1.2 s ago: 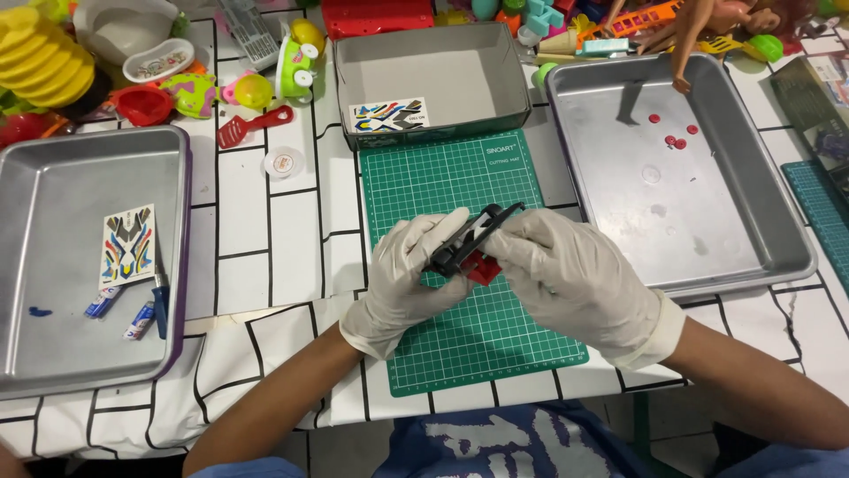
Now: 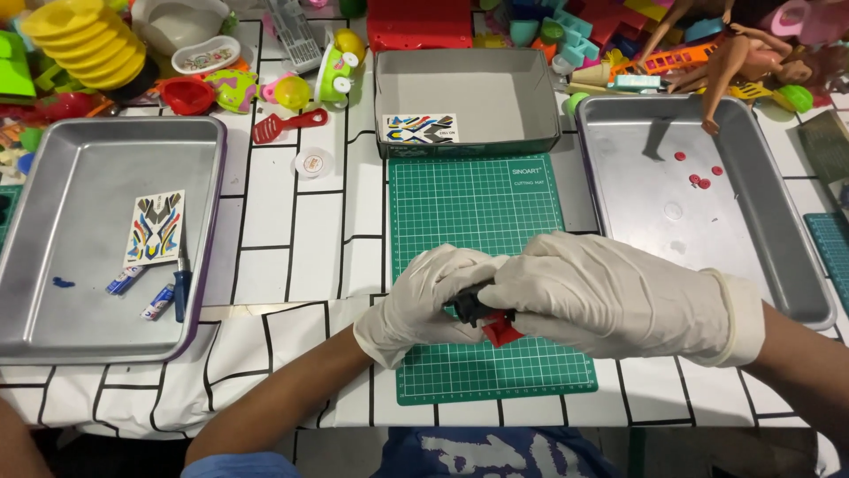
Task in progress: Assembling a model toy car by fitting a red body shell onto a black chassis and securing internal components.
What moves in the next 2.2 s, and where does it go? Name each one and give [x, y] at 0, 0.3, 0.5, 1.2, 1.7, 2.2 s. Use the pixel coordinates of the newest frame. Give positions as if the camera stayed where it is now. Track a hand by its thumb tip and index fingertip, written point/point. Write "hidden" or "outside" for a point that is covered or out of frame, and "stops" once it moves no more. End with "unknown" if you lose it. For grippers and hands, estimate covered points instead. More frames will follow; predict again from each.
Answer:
red and black toy race car: [486, 311] [483, 316] [486, 316] [496, 302] [471, 231] [472, 228]
left hand: [495, 314]/[500, 266] [502, 319]/[500, 266] [502, 315]/[499, 266] [487, 307]/[505, 269] [474, 244]/[464, 201] [475, 228]/[467, 199]
right hand: [515, 314]/[480, 288] [515, 325]/[476, 299] [521, 320]/[477, 287] [516, 310]/[476, 249] [542, 218]/[548, 145] [520, 227]/[535, 156]

